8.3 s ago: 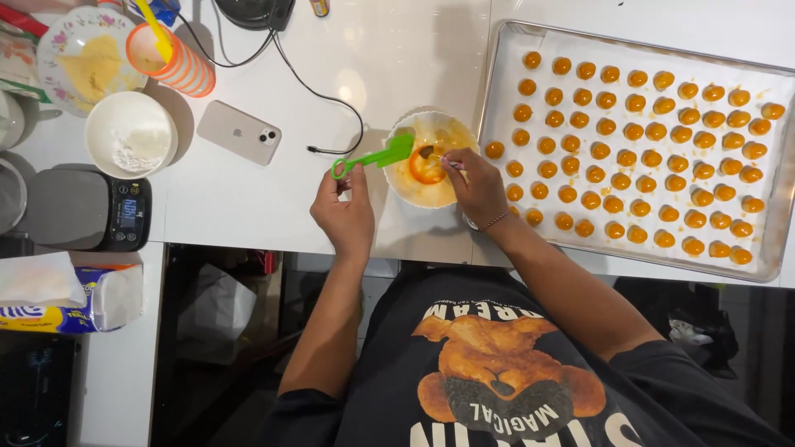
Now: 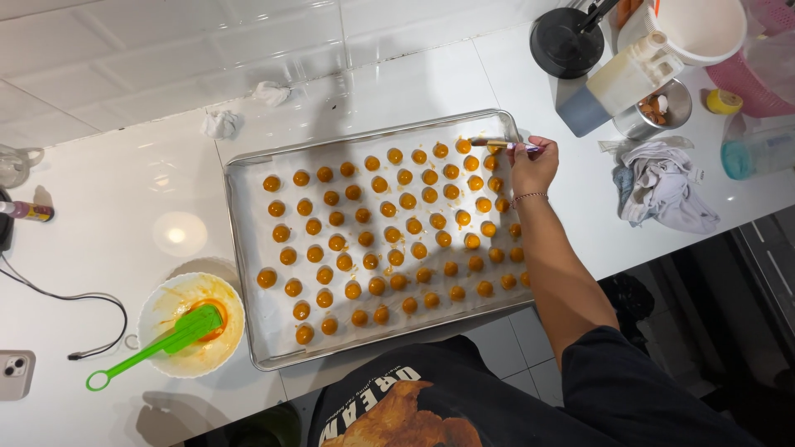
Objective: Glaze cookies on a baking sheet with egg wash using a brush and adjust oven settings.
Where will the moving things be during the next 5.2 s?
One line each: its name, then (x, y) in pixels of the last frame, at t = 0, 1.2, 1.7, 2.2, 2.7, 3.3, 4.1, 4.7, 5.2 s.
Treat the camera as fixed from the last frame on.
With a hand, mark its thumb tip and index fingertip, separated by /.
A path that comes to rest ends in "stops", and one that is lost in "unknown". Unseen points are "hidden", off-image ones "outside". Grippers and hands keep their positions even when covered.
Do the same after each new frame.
pink-handled brush: (506, 144) (470, 151) (469, 149) (295, 301) (190, 347) (235, 312) (449, 158) stops
green spatula: (164, 341) (164, 341) (164, 341) (167, 329) (71, 376) (140, 342) (163, 345) stops
left hand: (404, 412)/(425, 416) (434, 412)/(434, 378) (397, 388)/(405, 366) (139, 339)/(135, 348) (41, 392)/(43, 390) (103, 365)/(99, 368) (103, 417)/(118, 403) (98, 435)/(97, 430) (96, 433)/(94, 427)
right hand: (521, 145)/(529, 140) (480, 152)/(488, 151) (480, 154)/(487, 154) (301, 300)/(304, 292) (192, 346)/(190, 343) (248, 297)/(252, 301) (463, 157)/(471, 151) (466, 163)/(469, 155) (465, 159)/(474, 159)

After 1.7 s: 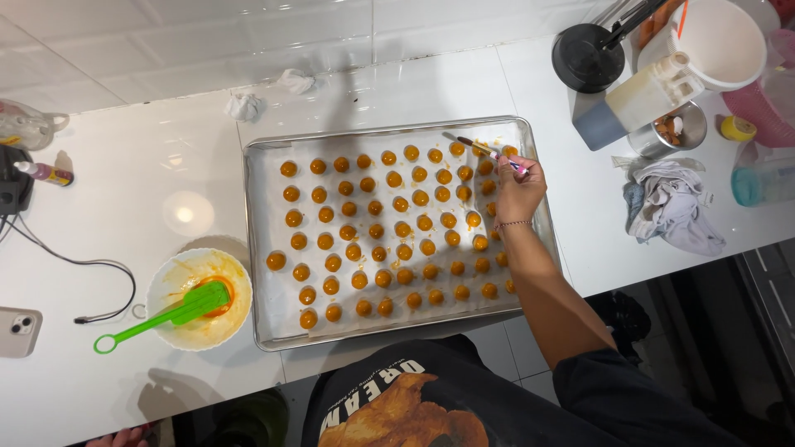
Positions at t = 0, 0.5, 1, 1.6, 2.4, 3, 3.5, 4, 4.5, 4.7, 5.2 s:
pink-handled brush: (489, 153) (309, 284) (201, 321) (247, 291) (467, 160) (468, 163) (473, 162) (477, 167) (477, 165) (480, 169) (530, 166)
green spatula: (169, 315) (177, 303) (84, 337) (151, 312) (171, 319) stops
left hand: (398, 382)/(407, 361) (150, 310)/(144, 319) (56, 349)/(58, 348) (114, 331)/(110, 334) (106, 384)/(121, 373) (98, 403)/(96, 399) (96, 400)/(94, 395) (90, 404)/(97, 396) (88, 403)/(96, 396) (86, 404)/(96, 395) (82, 379)/(101, 373)
right hand: (499, 159)/(506, 160) (315, 283)/(319, 276) (202, 320)/(200, 317) (261, 278)/(264, 282) (481, 161)/(490, 156) (483, 167)/(488, 160) (484, 163)/(492, 163) (489, 168)/(495, 169) (488, 166)/(494, 167) (493, 169)/(499, 171) (546, 170)/(549, 174)

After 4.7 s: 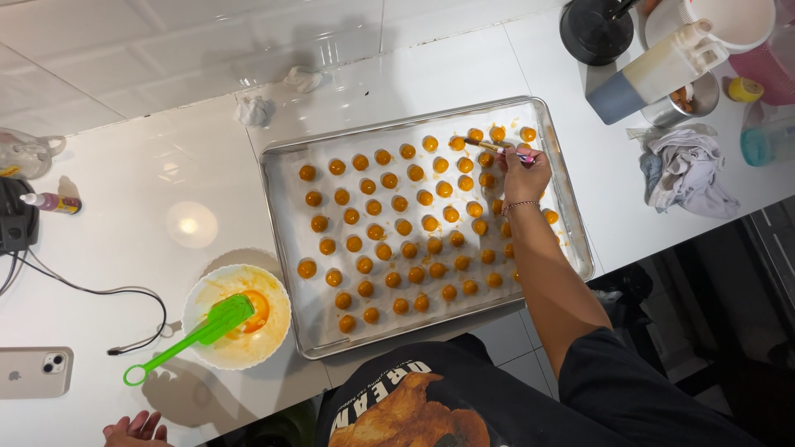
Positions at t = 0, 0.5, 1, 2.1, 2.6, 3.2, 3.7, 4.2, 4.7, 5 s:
pink-handled brush: (497, 149) (554, 143) (546, 283) (322, 320) (491, 240) (500, 247) (492, 243) (475, 258) (260, 344) (268, 348)
green spatula: (196, 334) (196, 334) (196, 313) (179, 349) (166, 351) (162, 343) (160, 346) (167, 347) (184, 365) (177, 380)
left hand: (118, 428)/(125, 417) (119, 408)/(136, 398) (168, 334)/(166, 346) (155, 374)/(147, 397) (140, 372)/(132, 402) (135, 362)/(123, 392) (135, 365)/(123, 396) (139, 367)/(130, 392) (172, 385)/(165, 398) (164, 401)/(167, 414)
right hand: (510, 148)/(517, 150) (571, 146)/(575, 149) (561, 287)/(567, 293) (323, 324)/(327, 320) (497, 241)/(509, 245) (508, 247)/(519, 251) (499, 244)/(509, 247) (476, 265)/(487, 271) (255, 360)/(250, 351) (262, 361)/(264, 354)

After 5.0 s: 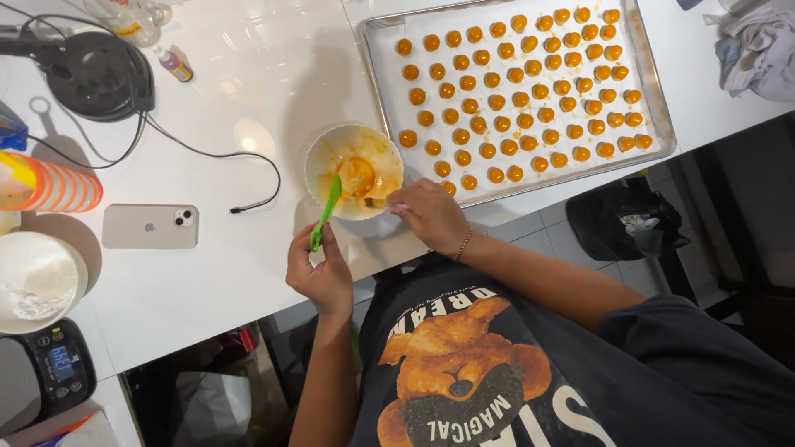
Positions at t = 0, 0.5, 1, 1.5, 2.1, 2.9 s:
pink-handled brush: (386, 205) (443, 119) (376, 195) (378, 201) stops
metal baking sheet with cookies: (515, 94) (515, 94) (515, 94) (515, 94) (522, 100) (611, 122)
left hand: (323, 223)/(325, 235) (312, 222)/(311, 231) (321, 228)/(311, 250) (402, 239)/(404, 240) (568, 189)/(516, 197) (678, 198)/(595, 204)
right hand: (390, 209)/(388, 205) (453, 119)/(455, 116) (385, 220)/(378, 219) (647, 125)/(656, 112) (647, 104)/(647, 103) (670, 211)/(666, 203)

